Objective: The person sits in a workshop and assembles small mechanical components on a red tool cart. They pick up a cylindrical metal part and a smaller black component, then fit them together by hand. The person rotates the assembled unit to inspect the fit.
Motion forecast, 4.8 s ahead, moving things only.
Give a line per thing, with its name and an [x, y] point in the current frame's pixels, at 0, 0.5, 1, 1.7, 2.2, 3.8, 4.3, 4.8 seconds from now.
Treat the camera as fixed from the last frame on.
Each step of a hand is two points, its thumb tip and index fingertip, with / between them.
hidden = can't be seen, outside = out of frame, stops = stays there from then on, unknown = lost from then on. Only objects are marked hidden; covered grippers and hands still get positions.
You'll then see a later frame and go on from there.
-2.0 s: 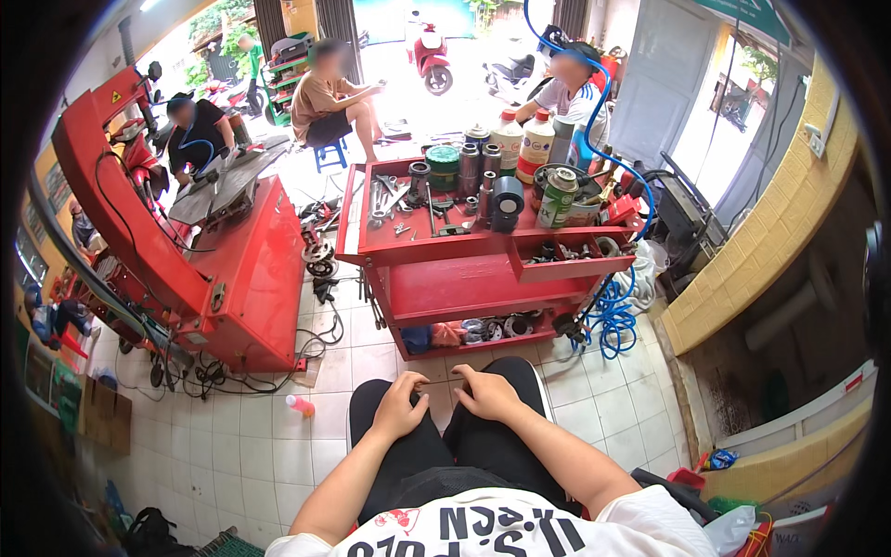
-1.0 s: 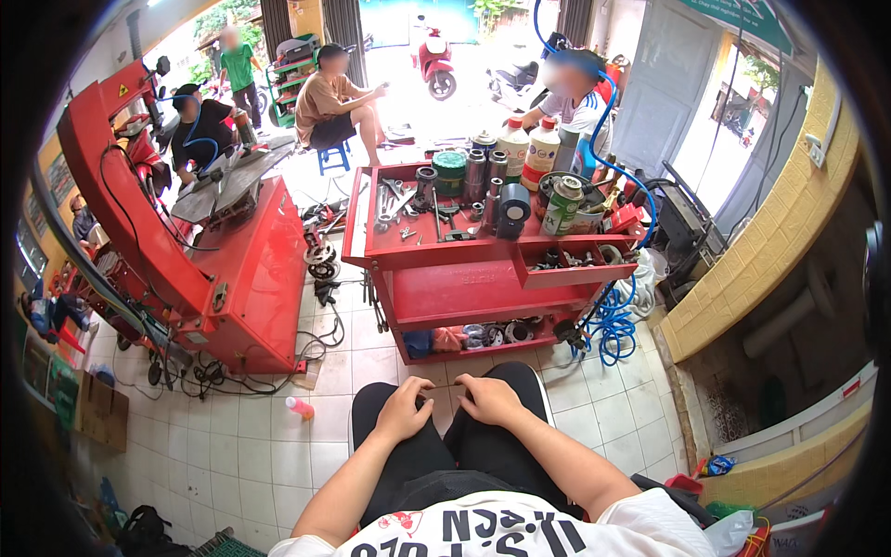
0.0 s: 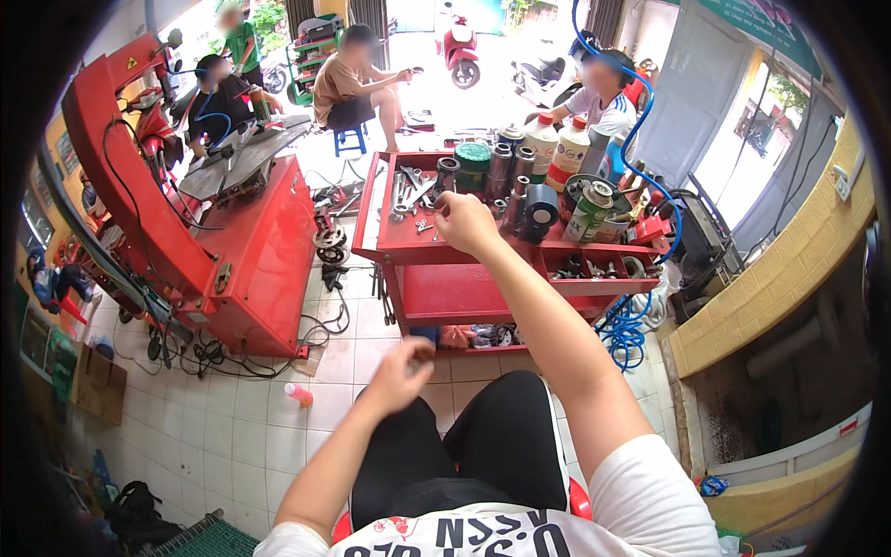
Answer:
left hand: [429, 367]/[430, 349] [399, 204]/[394, 181] [406, 205]/[402, 188] [408, 209]/[403, 193] [408, 208]/[401, 191] [420, 215]/[418, 208] [417, 218]/[415, 212] [418, 201]/[415, 195]
right hand: [439, 215]/[440, 203] [429, 224]/[425, 211] [425, 235]/[423, 230] [434, 207]/[431, 199] [433, 216]/[432, 216] [424, 212]/[424, 209] [431, 201]/[425, 197] [431, 190]/[437, 189]

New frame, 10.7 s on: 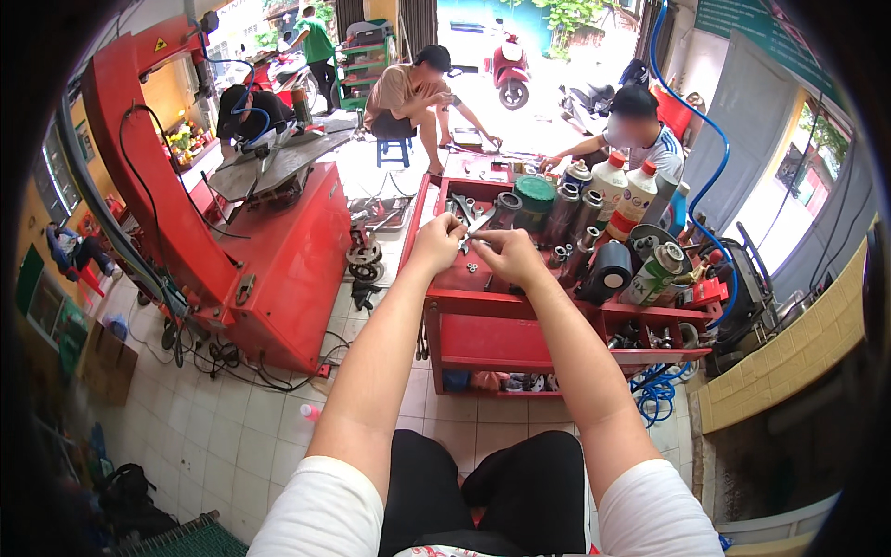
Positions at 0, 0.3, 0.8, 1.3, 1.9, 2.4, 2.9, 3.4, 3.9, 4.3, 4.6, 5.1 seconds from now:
short silver hex bolt: [466, 235] [466, 236] [467, 238] [475, 230] [478, 228] [489, 223] [490, 221] [485, 247] hidden hidden hidden hidden
left hand: [466, 227]/[460, 231] [466, 226]/[459, 232] [464, 224]/[458, 230] [465, 223]/[459, 229] [466, 221]/[462, 227] [465, 222]/[461, 228] [465, 222]/[460, 228] [469, 228]/[468, 226] [467, 266]/[471, 255] [467, 261]/[474, 248] [465, 257]/[472, 246] [464, 250]/[473, 244]
right hand: [480, 244]/[483, 241] [480, 244]/[481, 237] [478, 246]/[480, 240] [483, 237]/[485, 229] [486, 230]/[486, 228] [486, 226]/[488, 241] [487, 223]/[487, 238] [484, 251]/[491, 246] [483, 265]/[489, 254] [489, 298]/[484, 280] [478, 299]/[464, 285] [484, 273]/[480, 259]

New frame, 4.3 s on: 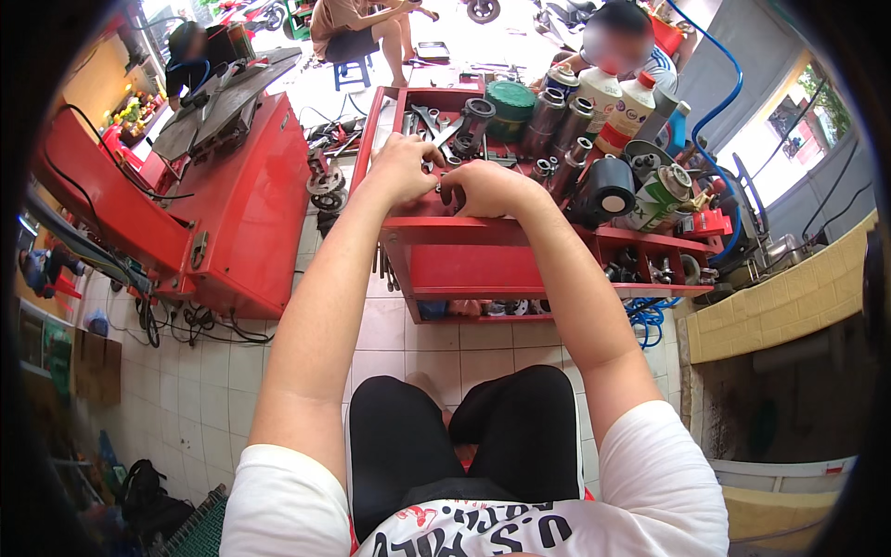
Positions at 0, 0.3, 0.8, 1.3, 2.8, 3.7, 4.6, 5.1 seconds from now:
silver hex bolt with shiny head: hidden hidden hidden hidden [480, 181] [505, 160] [522, 149] [515, 144]
left hand: [428, 180]/[435, 165] [425, 176]/[432, 163] [423, 168]/[434, 160] [418, 167]/[430, 157] [420, 172]/[427, 162] [415, 230]/[417, 231] [494, 184]/[490, 179] [466, 175]/[466, 169]
right hand: [457, 222]/[450, 201] [443, 224]/[426, 209] [449, 193]/[444, 177] [438, 215]/[430, 203] [476, 195]/[481, 177] [501, 164]/[507, 157] [517, 150]/[522, 146] [506, 145]/[514, 140]

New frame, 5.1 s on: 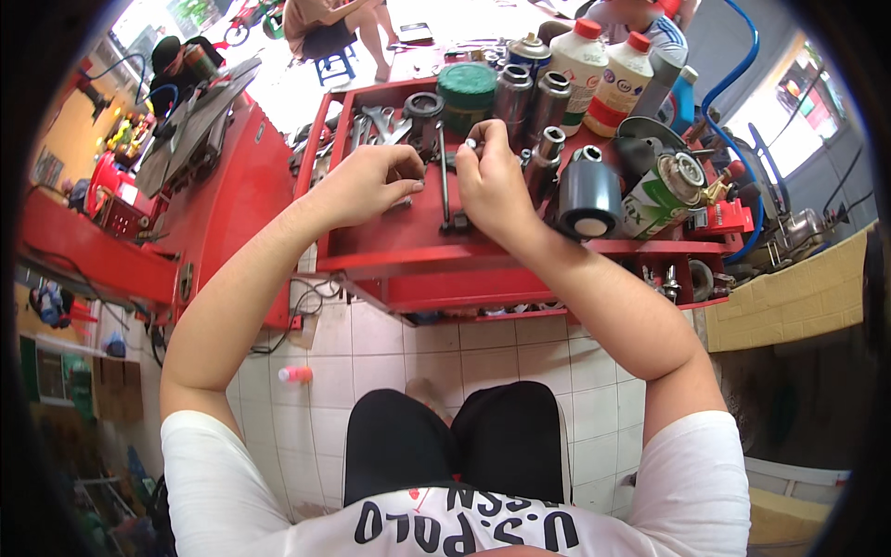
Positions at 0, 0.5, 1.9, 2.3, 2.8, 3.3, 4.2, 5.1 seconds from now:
silver hex bolt with shiny head: [471, 143] [449, 160] [399, 160] [392, 156] [392, 157] stops
left hand: [416, 189]/[417, 180] [402, 212]/[406, 202] [388, 165]/[387, 160] [387, 163]/[389, 158] [383, 162]/[386, 155] [388, 165]/[383, 161] [391, 169]/[387, 162] [394, 167]/[392, 157]
right hand: [458, 148]/[470, 137] [438, 169]/[449, 154] [415, 171]/[407, 153] [407, 172]/[404, 158] [408, 174]/[406, 161] [404, 177]/[411, 167] [411, 175]/[412, 167] [399, 177]/[408, 169]

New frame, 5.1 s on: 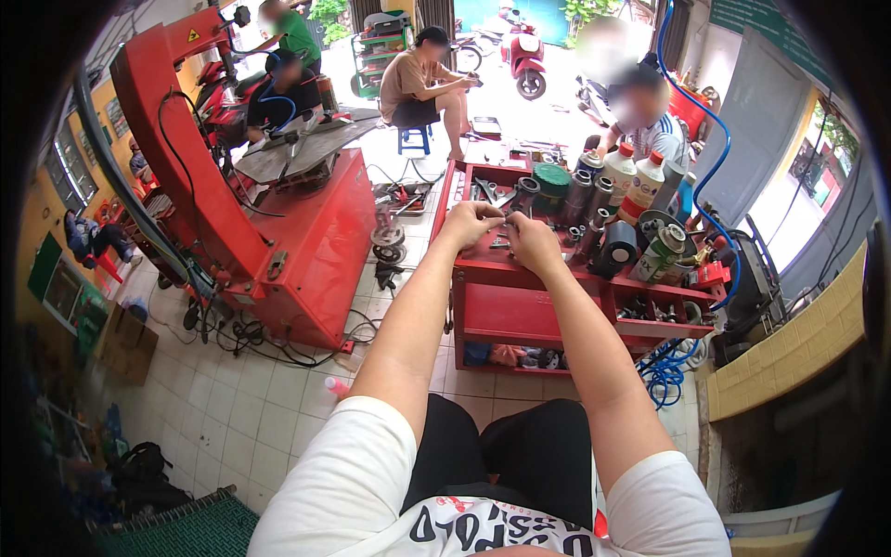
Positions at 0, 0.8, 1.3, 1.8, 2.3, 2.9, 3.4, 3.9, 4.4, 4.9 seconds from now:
left hand: [503, 221]/[501, 215] [495, 217]/[488, 200] [508, 216]/[487, 204] [501, 217]/[499, 213] [495, 213]/[492, 213] stops
right hand: [510, 227]/[514, 224] [516, 220]/[518, 215] [517, 221]/[521, 216] [515, 228]/[513, 216] [504, 231]/[505, 222] [494, 240]/[500, 227] stops

